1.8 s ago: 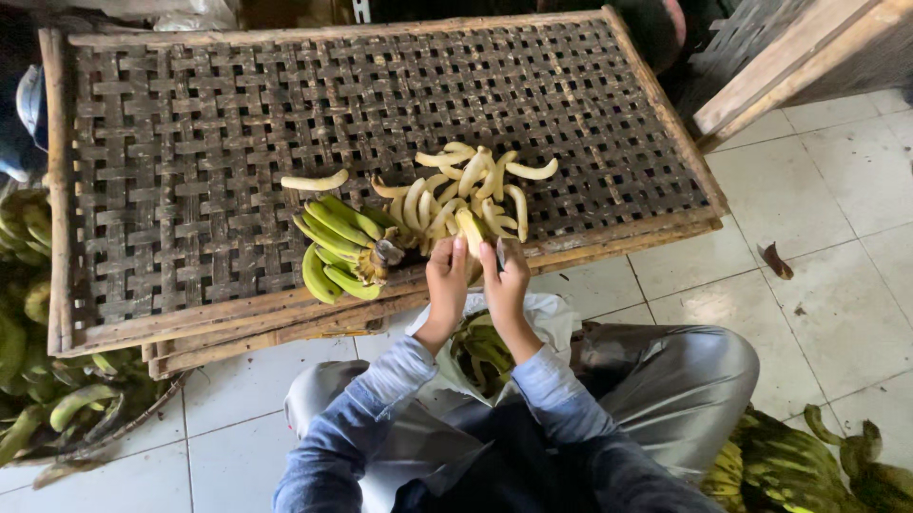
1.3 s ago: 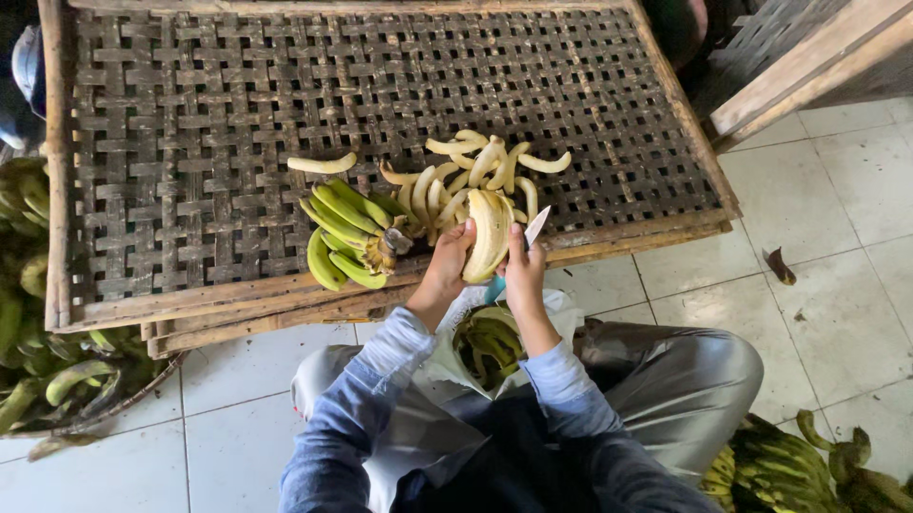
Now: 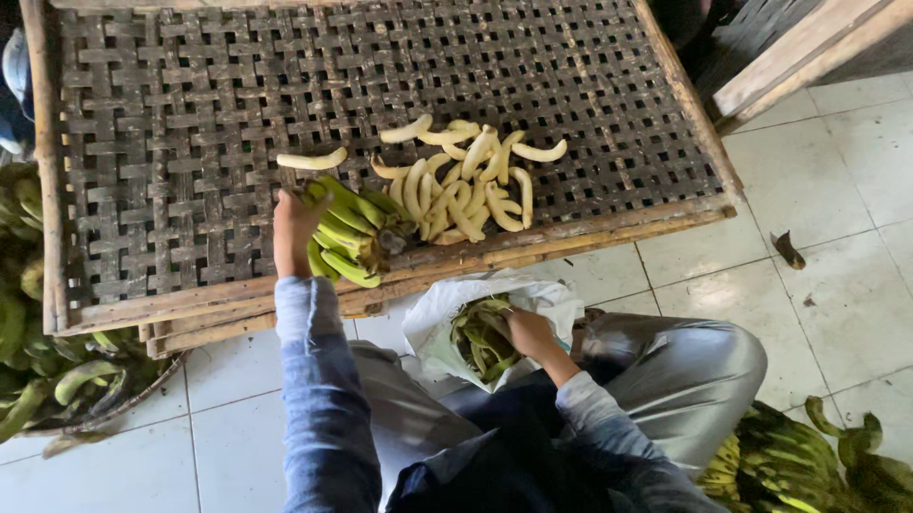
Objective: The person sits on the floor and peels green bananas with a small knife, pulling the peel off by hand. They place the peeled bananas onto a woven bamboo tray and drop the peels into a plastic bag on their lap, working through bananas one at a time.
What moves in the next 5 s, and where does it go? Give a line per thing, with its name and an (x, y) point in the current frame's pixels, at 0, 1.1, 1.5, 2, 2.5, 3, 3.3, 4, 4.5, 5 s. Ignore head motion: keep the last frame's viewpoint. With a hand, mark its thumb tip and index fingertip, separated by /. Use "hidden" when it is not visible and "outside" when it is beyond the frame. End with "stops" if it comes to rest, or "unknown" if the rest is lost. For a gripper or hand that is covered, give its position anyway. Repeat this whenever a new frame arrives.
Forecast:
small knife with turquoise handle: hidden (495, 256) (496, 244) (548, 259) (532, 293) (514, 253) (522, 245) (529, 276) (535, 266) (537, 306)
banana: hidden (469, 239) (471, 244) (465, 234) (458, 232) (480, 235) (485, 228) (499, 238) (471, 218) (427, 178)
left hand: (330, 186)/(294, 182) (477, 256)/(474, 224) (480, 255)/(478, 231) (459, 240)/(454, 216) (438, 220)/(444, 203) (471, 227)/(479, 213) (480, 229)/(479, 205) (473, 238)/(491, 213) (467, 217)/(469, 185) (434, 182)/(427, 156)
right hand: (506, 322)/(500, 309) (493, 261)/(501, 227) (491, 247)/(500, 229) (551, 220)/(539, 251) (519, 287)/(525, 285) (504, 244)/(504, 243) (512, 234)/(509, 243) (539, 238)/(516, 239) (548, 224)/(526, 224) (513, 305)/(517, 296)

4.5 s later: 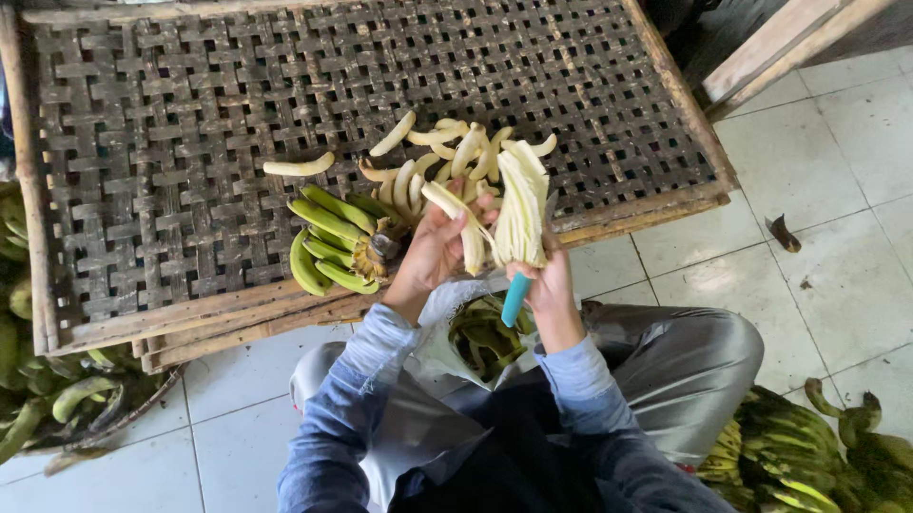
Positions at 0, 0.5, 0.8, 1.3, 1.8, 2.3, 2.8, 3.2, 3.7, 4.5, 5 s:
small knife with turquoise handle: (529, 262) (534, 301) (509, 259) (560, 301) (550, 292) (538, 282) (524, 269) (539, 258) (525, 262) (529, 290) (526, 254)
banana: (461, 219) (415, 180) (464, 219) (410, 159) (348, 172) stops
banana: hidden hidden hidden hidden hidden (367, 193) (472, 230) (512, 246) (503, 255) (474, 243) (488, 247)
left hand: (459, 216)/(459, 184) (424, 182)/(416, 156) (473, 220)/(475, 186) (438, 171)/(393, 136) (335, 218)/(305, 219) (381, 214)/(372, 196) (471, 253)/(465, 211) (506, 271)/(508, 233) (483, 263)/(499, 239) (452, 230)/(463, 220) (462, 232)/(482, 227)
right hand: (540, 220)/(518, 221) (509, 302)/(514, 292) (479, 247)/(479, 243) (526, 295)/(527, 293) (496, 320)/(510, 323) (482, 326)/(484, 324) (519, 268)/(536, 230) (536, 258)/(546, 232) (527, 258)/(524, 255) (506, 286)/(518, 274) (514, 248)/(506, 256)

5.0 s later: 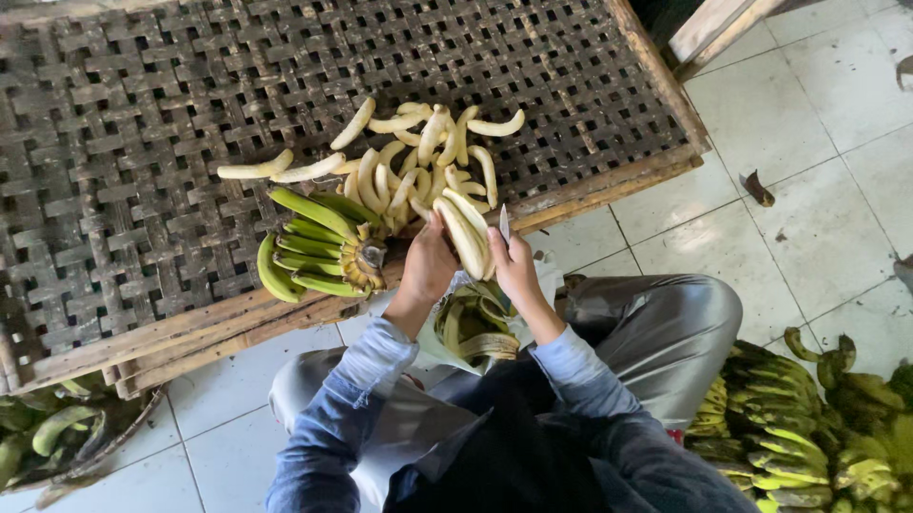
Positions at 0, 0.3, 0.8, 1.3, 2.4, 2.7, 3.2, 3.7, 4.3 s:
small knife with turquoise handle: (505, 235) (508, 251) (528, 257) hidden (470, 241) (487, 225) (489, 227) (503, 250) (536, 263)
banana: (465, 234) (469, 226) (459, 219) (398, 147) stops
banana: hidden hidden hidden hidden (374, 190) (457, 218) (461, 229) (463, 230) (407, 212)
left hand: (438, 219)/(458, 212) (474, 233)/(470, 208) (455, 223)/(461, 192) (294, 166)/(216, 170) (364, 201)/(364, 169) (461, 232)/(458, 193) (458, 243)/(466, 206) (450, 239)/(465, 201) (405, 220)/(403, 181)
right hand: (492, 230)/(485, 239) (503, 223)/(490, 230) (533, 220)/(512, 219) (499, 306)/(507, 305) (467, 253)/(474, 216) (482, 227)/(489, 191) (482, 232)/(487, 212) (498, 214)/(491, 231) (536, 218)/(530, 246)

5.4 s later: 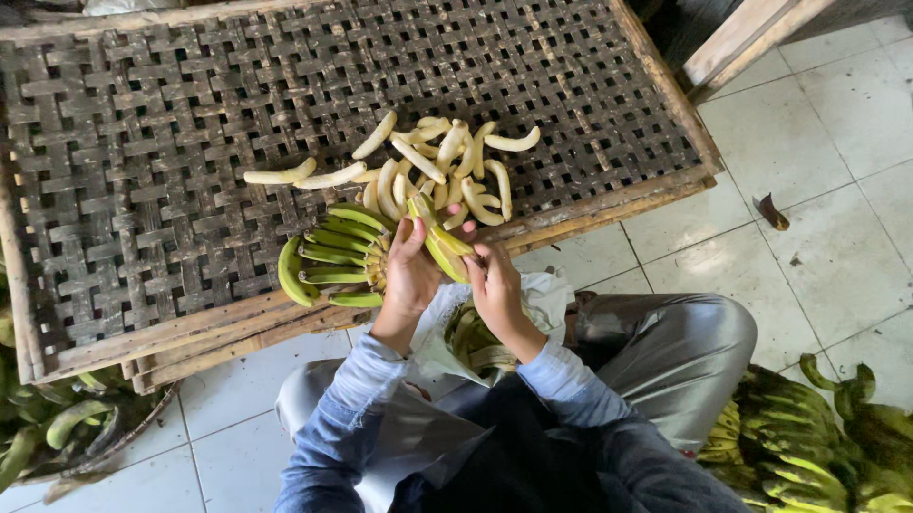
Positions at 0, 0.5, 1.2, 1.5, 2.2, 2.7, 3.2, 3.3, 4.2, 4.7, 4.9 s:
small knife with turquoise handle: (481, 265) (504, 240) (500, 268) (495, 265) (534, 311) (511, 305) hidden hidden hidden hidden (451, 218)
bunch of green bananas: (337, 256) (337, 256) (337, 256) (337, 256) (337, 256) (348, 255) (343, 267) (346, 257) (301, 213) (285, 187) (285, 187)
banana: (439, 239) (452, 233) (450, 235) (431, 237) (453, 195) stops
banana: hidden hidden hidden hidden hidden (369, 212) (388, 214) (377, 208) (224, 219) (319, 220) (417, 237)
left hand: (413, 220)/(432, 199) (458, 227)/(446, 202) (463, 226)/(449, 194) (441, 227)/(443, 197) (417, 181)/(380, 159) (360, 192)/(346, 188) (382, 190)/(370, 176) (360, 187)/(352, 173) (179, 226)/(169, 235) (264, 209)/(270, 205) (397, 202)/(415, 208)
right hand: (469, 258)/(474, 249) (487, 234)/(483, 245) (500, 224)/(488, 235) (494, 223)/(481, 234) (522, 319)/(527, 317) (501, 308)/(509, 299) (419, 307)/(437, 277) (389, 296)/(412, 262) (337, 210)/(337, 166) (413, 227)/(412, 196) (450, 226)/(446, 196)

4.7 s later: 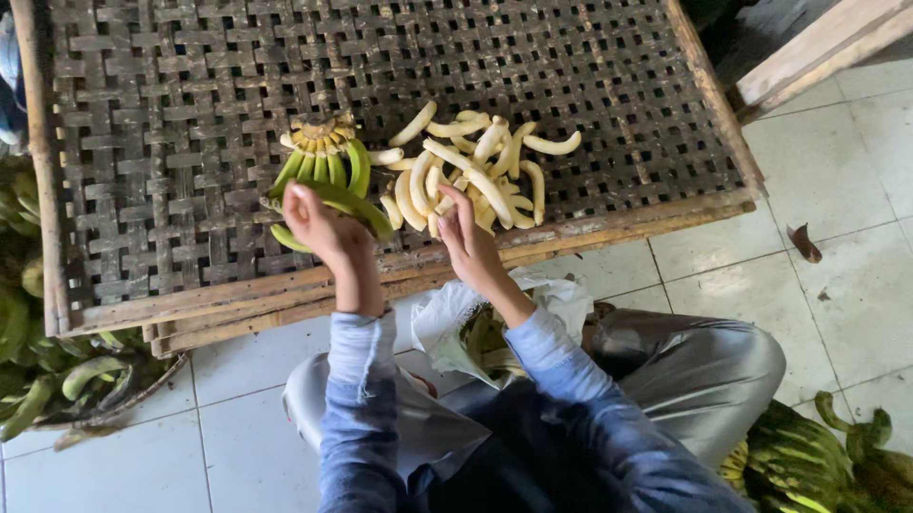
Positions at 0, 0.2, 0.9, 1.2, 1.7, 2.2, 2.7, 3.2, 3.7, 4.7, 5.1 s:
small knife with turquoise handle: hidden (481, 217) (518, 240) (515, 228) (571, 273) (551, 273) (533, 274) (538, 266) (524, 279) (520, 275) (519, 273)
banana: (347, 204) (441, 231) (499, 235) (496, 241) (498, 250) (464, 226) (488, 246) (494, 249) (485, 262) (440, 152) (440, 152)
banana: (294, 239) (294, 239) (294, 239) (294, 239) (294, 239) (294, 239) (294, 239) (294, 239) (294, 239) (308, 234) (464, 227)
left hand: (294, 187)/(299, 184) (426, 194)/(443, 201) (503, 257)/(488, 212) (491, 254)/(480, 220) (488, 259)/(505, 230) (442, 222)/(440, 181) (461, 226)/(476, 190) (504, 260)/(498, 217) (499, 255)/(480, 207) (335, 235)/(323, 211) (415, 213)/(439, 197)
right hand: (441, 220)/(443, 189) (479, 225)/(479, 193) (513, 243)/(519, 218) (507, 231)/(519, 213) (570, 231)/(559, 259) (513, 301)/(529, 297) (516, 255)/(505, 247) (542, 232)/(524, 240) (540, 224)/(512, 240) (504, 334)/(518, 324) (510, 278)/(523, 242)

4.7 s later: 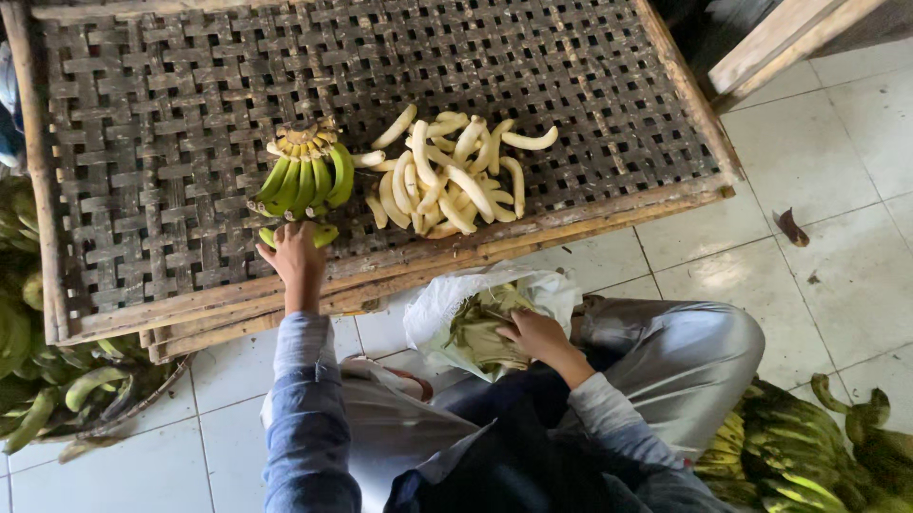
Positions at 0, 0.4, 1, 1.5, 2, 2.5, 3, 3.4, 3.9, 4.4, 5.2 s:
small knife with turquoise handle: (506, 268) (504, 266) (511, 252) (485, 271) (575, 261) (533, 254) (528, 258) (509, 258) (503, 213) (532, 120) (579, 142)
banana: (298, 238) (446, 222) (463, 236) (457, 254) (452, 246) (486, 248) (471, 245) (469, 243) (450, 200) (487, 100) (473, 153)
left hand: (326, 240)/(314, 217) (401, 214)/(425, 197) (428, 221)/(455, 208) (456, 228)/(462, 220) (466, 232)/(462, 222) (485, 250)/(492, 241) (453, 223)/(467, 229) (460, 226)/(452, 234) (367, 178)/(385, 178) (474, 234)/(472, 232) (519, 283)/(518, 260)
right hand: (497, 330)/(512, 320) (496, 271)/(507, 236) (505, 256)/(511, 233) (475, 281)/(476, 266) (569, 270)/(566, 260) (497, 254)/(508, 226) (499, 238)/(499, 238) (488, 234)/(483, 235) (485, 184)/(479, 192) (517, 71)/(507, 86) (558, 117)/(549, 123)

